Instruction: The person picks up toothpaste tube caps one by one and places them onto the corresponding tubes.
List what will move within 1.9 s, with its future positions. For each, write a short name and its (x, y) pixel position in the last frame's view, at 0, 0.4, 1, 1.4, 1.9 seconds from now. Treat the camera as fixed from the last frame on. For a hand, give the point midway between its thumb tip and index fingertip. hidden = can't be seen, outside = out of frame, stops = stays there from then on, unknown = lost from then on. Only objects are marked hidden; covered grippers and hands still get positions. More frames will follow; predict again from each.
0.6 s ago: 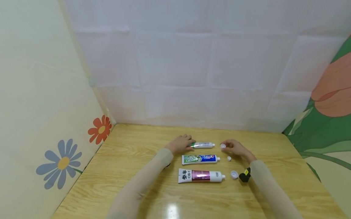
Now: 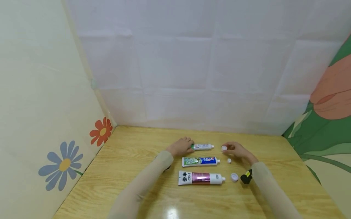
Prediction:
right hand: (216, 149) (218, 148) (220, 145) stops

